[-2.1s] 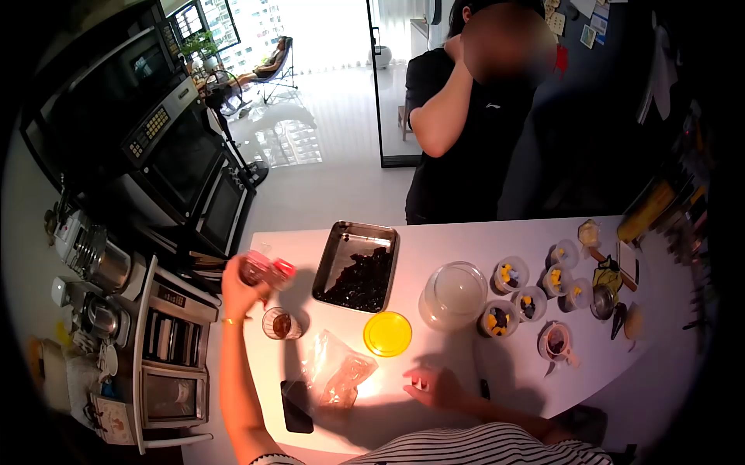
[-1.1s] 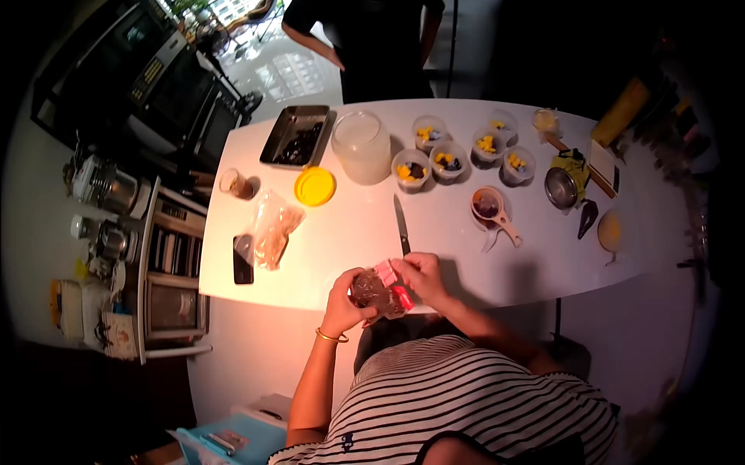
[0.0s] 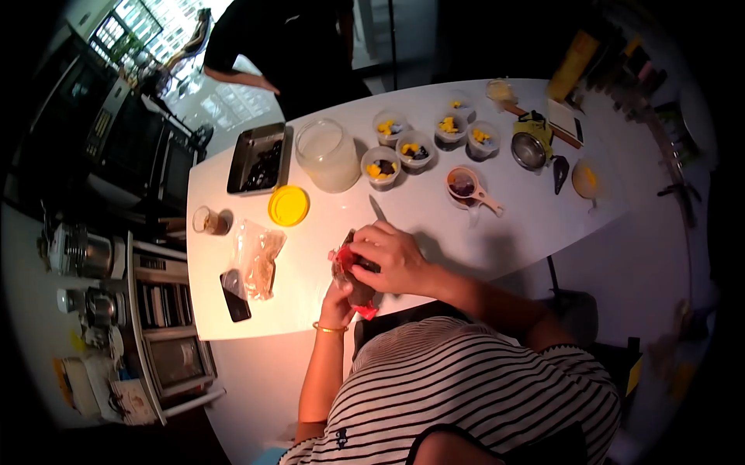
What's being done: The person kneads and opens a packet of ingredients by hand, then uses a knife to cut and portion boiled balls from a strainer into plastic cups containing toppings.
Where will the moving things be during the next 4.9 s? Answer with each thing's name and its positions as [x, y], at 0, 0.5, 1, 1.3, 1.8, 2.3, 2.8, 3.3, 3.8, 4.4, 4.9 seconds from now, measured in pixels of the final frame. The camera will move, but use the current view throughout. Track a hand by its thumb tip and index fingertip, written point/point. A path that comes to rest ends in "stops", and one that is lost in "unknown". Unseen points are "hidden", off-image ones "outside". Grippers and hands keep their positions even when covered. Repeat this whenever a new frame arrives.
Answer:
red-edged plastic packet of red beans: [359, 279] [387, 271] [373, 273] [370, 265] [360, 245] [375, 203] [365, 181] [361, 170] stops
left hand: [349, 286]/[355, 253] [382, 298]/[386, 260] [378, 292]/[372, 259] [373, 284]/[369, 253] [365, 261]/[362, 250] [377, 205]/[370, 195] [364, 169]/[361, 171] [360, 147]/[362, 150] [365, 158]/[362, 153] [359, 157]/[356, 153] [358, 150]/[355, 149]
right hand: [358, 267]/[354, 251] [381, 241]/[371, 234] [397, 262]/[400, 253] [404, 248]/[404, 250] [363, 286]/[366, 244] [387, 209]/[375, 209] [380, 177]/[362, 185] [382, 168]/[362, 176] [378, 167]/[360, 176] [378, 165]/[367, 170] [380, 170]/[367, 175]

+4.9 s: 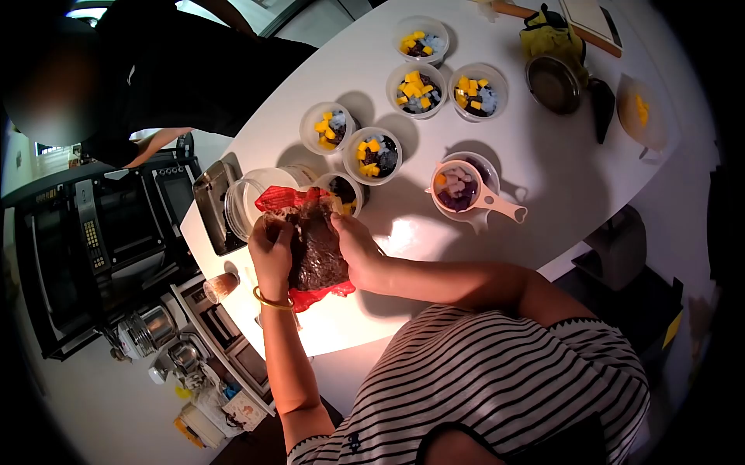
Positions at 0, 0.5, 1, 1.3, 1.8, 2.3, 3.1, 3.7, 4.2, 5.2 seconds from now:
red-edged plastic packet of red beans: [310, 246] [312, 246] [314, 247] [318, 234] [340, 192] [333, 200] [294, 166] [294, 170] [295, 162] [382, 110]
left hand: [289, 225]/[285, 225] [291, 223]/[288, 222] [292, 229]/[288, 228] [295, 220]/[291, 219] [330, 160]/[325, 159] [315, 172]/[316, 167] [281, 127]/[279, 126] [277, 134]/[279, 132] [275, 129]/[283, 123] [378, 72]/[368, 74]
right hand: [334, 215]/[324, 220] [334, 216]/[323, 227] [337, 217]/[326, 226] [345, 209]/[330, 216] [370, 183]/[347, 185] [365, 183]/[347, 187] [311, 146]/[298, 160] [307, 152]/[294, 163] [305, 159]/[313, 148] [388, 106]/[367, 110]

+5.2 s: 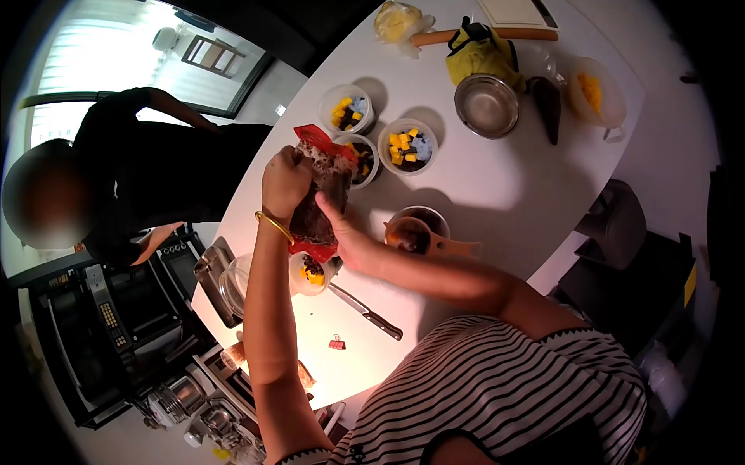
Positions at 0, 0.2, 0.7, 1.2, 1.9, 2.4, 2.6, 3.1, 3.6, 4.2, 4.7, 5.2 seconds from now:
red-edged plastic packet of red beans: [320, 193] [318, 195] [322, 193] [320, 194] [316, 209] [320, 202] [317, 200] [296, 183] [309, 131] [309, 137] [304, 141] [305, 142]
left hand: [308, 160]/[303, 162] [301, 164]/[299, 166] [307, 161]/[301, 165] [303, 164]/[299, 167] [305, 180]/[307, 179] [310, 174]/[307, 178] [301, 168]/[295, 173] [277, 153]/[283, 145] [300, 95]/[294, 101] [297, 103]/[291, 107] [290, 111]/[294, 109] [302, 114]/[299, 108]
right hand: [318, 194]/[311, 193] [316, 198]/[312, 193] [318, 197]/[316, 193] [329, 187]/[322, 189] [336, 172]/[325, 175] [318, 192]/[309, 193] [318, 184]/[305, 190] [310, 168]/[309, 171] [319, 104]/[307, 132] [332, 121]/[317, 137] [326, 120]/[318, 125] [327, 111]/[323, 114]

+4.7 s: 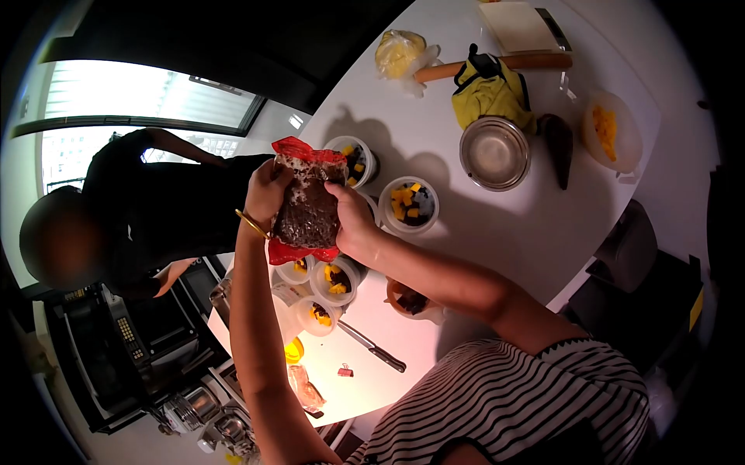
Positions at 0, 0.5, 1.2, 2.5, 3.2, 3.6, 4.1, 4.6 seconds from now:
red-edged plastic packet of red beans: [306, 201] [307, 205] [308, 200] [359, 255] [375, 250] [375, 258] [361, 258] [328, 351]
left hand: [290, 170]/[294, 167] [301, 178]/[298, 169] [307, 177]/[303, 160] [352, 215]/[350, 198] [369, 200]/[369, 191] [369, 215]/[373, 202] [335, 240]/[338, 231] [302, 374]/[296, 361]
right hand: [326, 179]/[319, 182] [327, 171]/[323, 172] [325, 180]/[318, 180] [390, 236]/[371, 234] [396, 233]/[371, 234] [386, 248]/[373, 237] [372, 281]/[382, 247] [366, 343]/[335, 319]

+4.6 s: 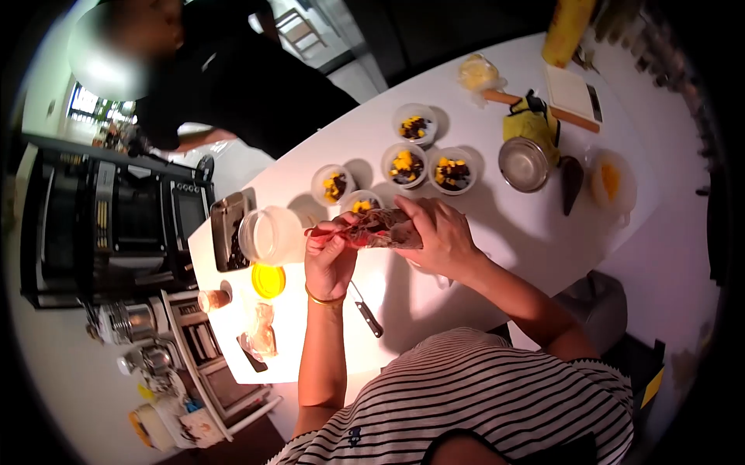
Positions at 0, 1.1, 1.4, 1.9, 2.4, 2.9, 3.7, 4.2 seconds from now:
red-edged plastic packet of red beans: [372, 230] [306, 338] [310, 339] [313, 344] [327, 347] [338, 363] [331, 365] [330, 364]
pink binder clip: [329, 317] [329, 317] [329, 317] [329, 317] [329, 317] [329, 317] [295, 325] [277, 328]
left hand: [338, 245]/[338, 230] [311, 350]/[312, 344] [300, 345]/[303, 339] [303, 344]/[305, 340] [321, 350]/[315, 344] [341, 374]/[341, 370] [273, 327]/[272, 321] [282, 327]/[281, 326]
right hand: [400, 246]/[398, 197] [317, 348]/[304, 325] [329, 346]/[313, 334] [325, 348]/[322, 341] [319, 338]/[323, 335] [348, 372]/[348, 365] [341, 367]/[343, 361] [341, 365]/[341, 360]

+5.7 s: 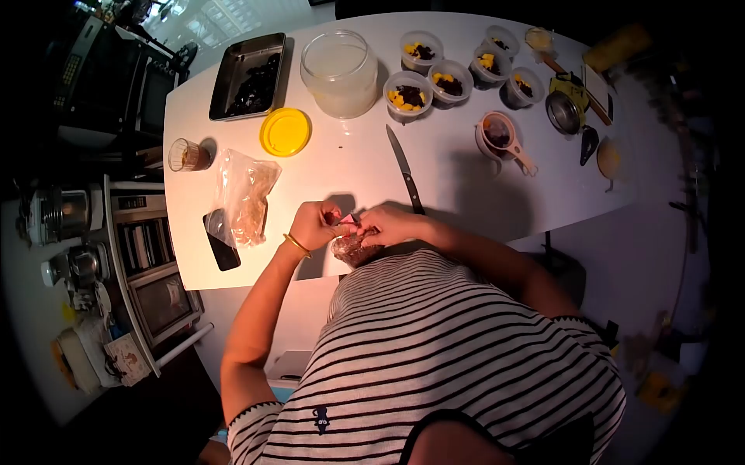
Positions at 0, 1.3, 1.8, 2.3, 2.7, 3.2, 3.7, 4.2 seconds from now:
red-edged plastic packet of red beans: [353, 246] [351, 250] [359, 242] [301, 204] [301, 200] [289, 208] stops
pink binder clip: [347, 221] [352, 234] [351, 239] [276, 207] [280, 203] hidden hidden hidden
left hand: [350, 227]/[334, 220] [350, 242]/[340, 234] [356, 248]/[354, 229] [277, 224]/[247, 208] [305, 222]/[296, 207] [440, 269]/[446, 268] [482, 341]/[484, 342] [491, 354]/[493, 353]
right hand: [366, 246]/[361, 236] [363, 240]/[364, 235] [361, 229]/[362, 225] [341, 150]/[344, 147] [356, 139]/[353, 141] [489, 305]/[482, 310] [489, 375]/[486, 374] [475, 395]/[474, 396]

